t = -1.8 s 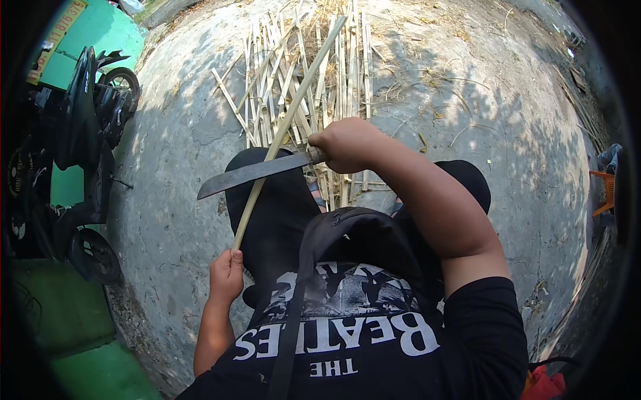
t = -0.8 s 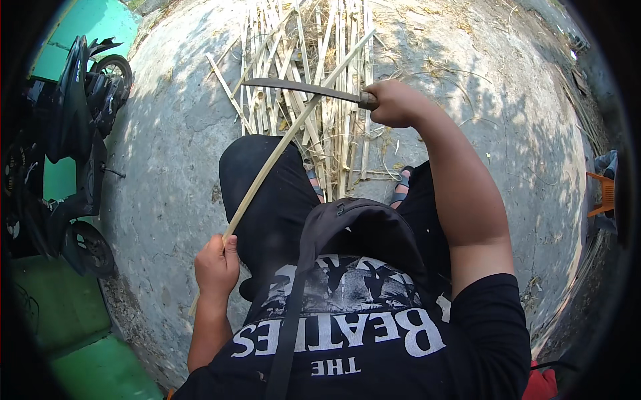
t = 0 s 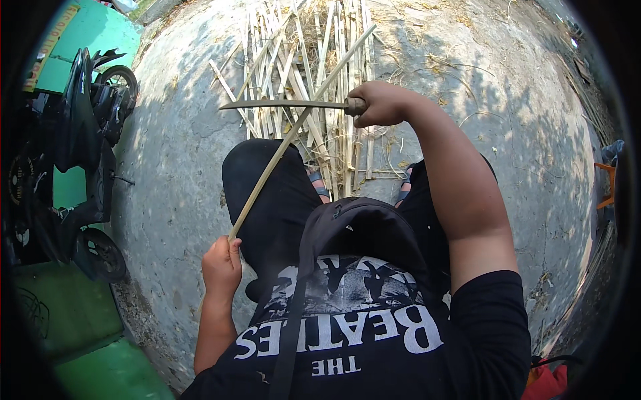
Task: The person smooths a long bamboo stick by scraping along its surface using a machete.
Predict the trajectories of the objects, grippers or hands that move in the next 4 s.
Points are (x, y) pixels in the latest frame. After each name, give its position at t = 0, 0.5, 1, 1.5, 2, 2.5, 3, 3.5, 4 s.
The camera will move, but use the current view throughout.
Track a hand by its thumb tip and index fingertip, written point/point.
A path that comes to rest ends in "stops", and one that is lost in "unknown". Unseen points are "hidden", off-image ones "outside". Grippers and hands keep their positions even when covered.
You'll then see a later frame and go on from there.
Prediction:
machete with wooden handle: (301, 103) (285, 132) (288, 118) (283, 117) (271, 142) (286, 113) (308, 77) (322, 66) (349, 46)
left hand: (237, 239)/(231, 247) (242, 240)/(238, 246) (245, 240)/(240, 243) (265, 226)/(244, 232) (265, 224)/(244, 234) (266, 223)/(243, 231) (264, 223)/(241, 229) (248, 234)/(238, 246) (233, 237)/(231, 250)
right hand: (364, 120)/(359, 110) (349, 134)/(347, 126) (355, 126)/(348, 117) (350, 126)/(344, 120) (325, 148)/(333, 131) (339, 132)/(347, 121) (343, 118)/(354, 110) (361, 104)/(364, 97) (360, 90)/(371, 91)

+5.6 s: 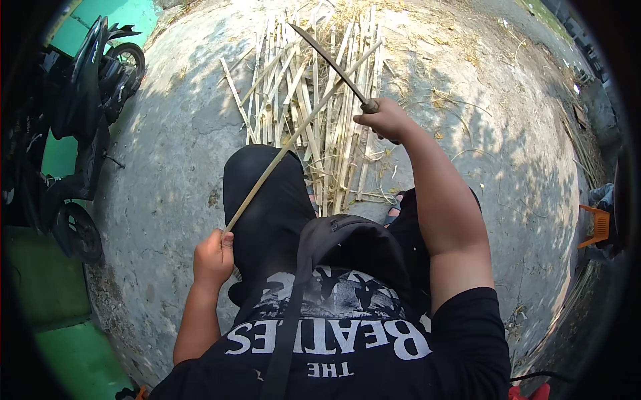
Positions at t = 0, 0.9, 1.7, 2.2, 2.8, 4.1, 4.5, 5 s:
machete with wooden handle: (343, 75) (316, 95) (318, 96) (341, 86) (345, 82) (305, 133) (324, 98) (385, 54)
right hand: (353, 120)/(367, 124) (364, 132)/(367, 129) (355, 143)/(357, 136) (367, 133)/(373, 129) (375, 127)/(378, 123) (363, 148)/(366, 137) (369, 133)/(373, 126) (389, 100)/(399, 103)

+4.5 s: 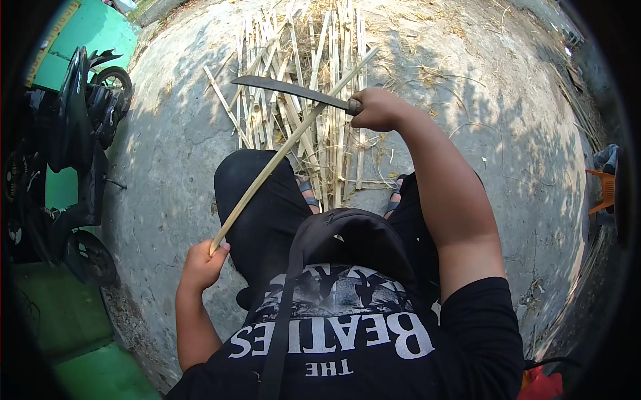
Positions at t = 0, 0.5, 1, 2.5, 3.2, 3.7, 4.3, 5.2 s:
machete with wooden handle: (306, 93) (363, 39) (287, 108) (295, 97) (261, 160) (297, 80) (294, 87) (400, 28)
long bamboo stick: (289, 143) (289, 130) (278, 123) (278, 130) (280, 131) (280, 123) (280, 124) (297, 129)
left hand: (226, 245)/(219, 258) (229, 241)/(225, 257) (230, 240)/(228, 254) (228, 238)/(228, 255) (228, 237)/(230, 258) (231, 239)/(232, 257) (229, 243)/(226, 253) (224, 239)/(220, 242)
right hand: (358, 122)/(361, 115) (374, 85)/(386, 87) (344, 117)/(347, 113) (341, 133)/(343, 128) (323, 158)/(324, 148) (346, 121)/(347, 119) (346, 122)/(352, 116) (374, 58)/(373, 57)

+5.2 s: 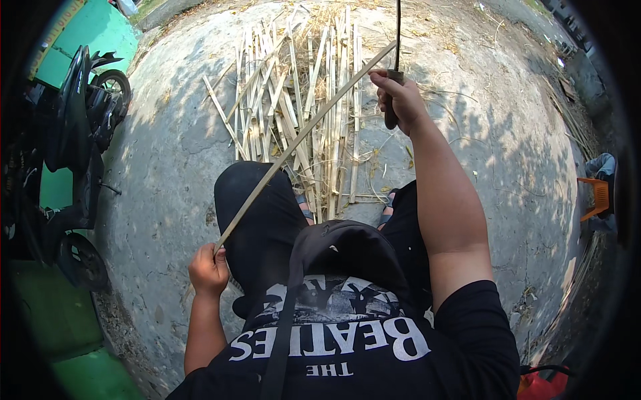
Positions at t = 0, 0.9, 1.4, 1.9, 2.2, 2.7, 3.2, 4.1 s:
machete with wooden handle: (398, 48) (420, 54) (438, 81) (444, 83) (437, 76) (425, 75) (359, 68) (334, 84)
long bamboo stick: (295, 143) (294, 160) (311, 174) (305, 193) (306, 192) (298, 194) (281, 144) (288, 144)
left hand: (222, 248)/(217, 250) (298, 341)/(302, 312) unknown
right hand: (372, 77)/(370, 75) (384, 71)/(376, 68) (401, 94)/(391, 89) (419, 91)/(401, 84) (411, 84)/(396, 80) (394, 87)/(386, 88) (373, 122)/(382, 118) (371, 118)/(379, 113)

